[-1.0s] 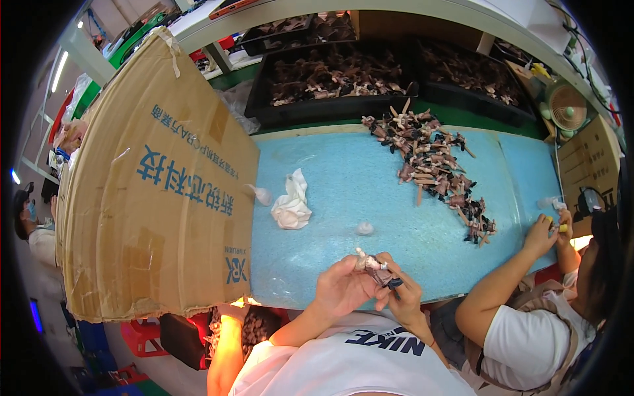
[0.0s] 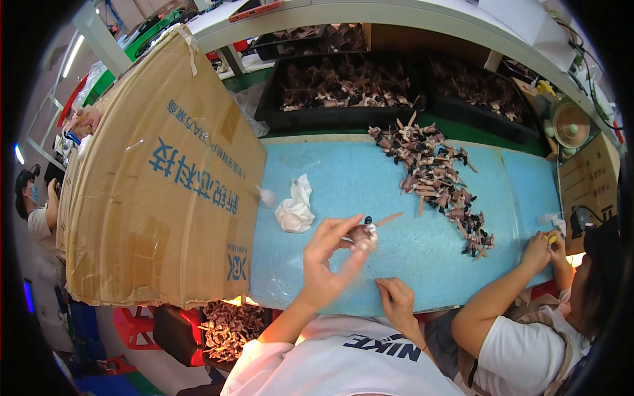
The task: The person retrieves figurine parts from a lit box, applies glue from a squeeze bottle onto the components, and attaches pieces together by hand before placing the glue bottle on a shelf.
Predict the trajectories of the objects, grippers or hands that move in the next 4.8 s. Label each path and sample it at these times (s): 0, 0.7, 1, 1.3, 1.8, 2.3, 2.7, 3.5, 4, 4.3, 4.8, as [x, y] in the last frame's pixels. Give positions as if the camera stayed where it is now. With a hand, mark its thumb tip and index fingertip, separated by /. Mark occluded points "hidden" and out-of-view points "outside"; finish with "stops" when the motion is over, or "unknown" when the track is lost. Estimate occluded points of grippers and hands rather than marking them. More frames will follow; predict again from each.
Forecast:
white glue bottle with green label and long nozzle: [366, 235] [366, 235] [366, 235] [366, 235] [366, 235] [368, 232] [399, 201] [439, 163] [447, 164] [440, 108] outside
left hand: [364, 254]/[360, 220] [321, 101]/[313, 88] [313, 155]/[308, 140] [315, 219]/[312, 199] [364, 247]/[360, 224] [365, 233]/[370, 231] [394, 204]/[399, 194] [427, 141]/[441, 167] [454, 177]/[438, 170] [448, 121]/[433, 112] outside
right hand: [383, 289]/[380, 284] [381, 288]/[378, 285] [382, 289]/[379, 284] [383, 288]/[380, 283] [384, 288]/[381, 283] [383, 286]/[379, 283] [382, 287]/[379, 283] [421, 269]/[418, 262] [430, 262]/[429, 256] [419, 268]/[416, 261] [401, 284]/[398, 279]

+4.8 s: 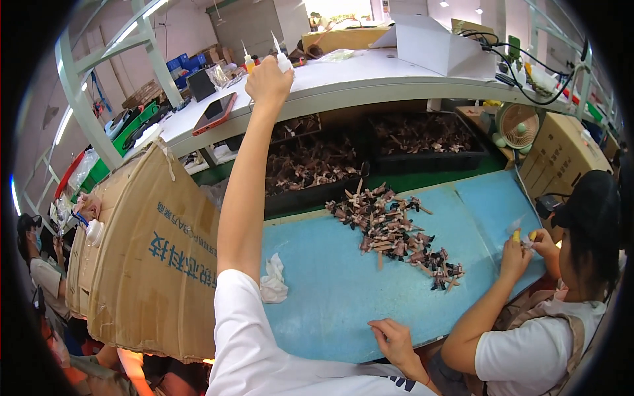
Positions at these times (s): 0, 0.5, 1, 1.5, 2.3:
small translucent squeeze bottle: [245, 276] [245, 276] [245, 276] [245, 276] [297, 270]
left hand: [290, 71]/[275, 66] [270, 81]/[260, 75] [351, 299]/[352, 287] [261, 290]/[256, 285] [306, 275]/[298, 266]

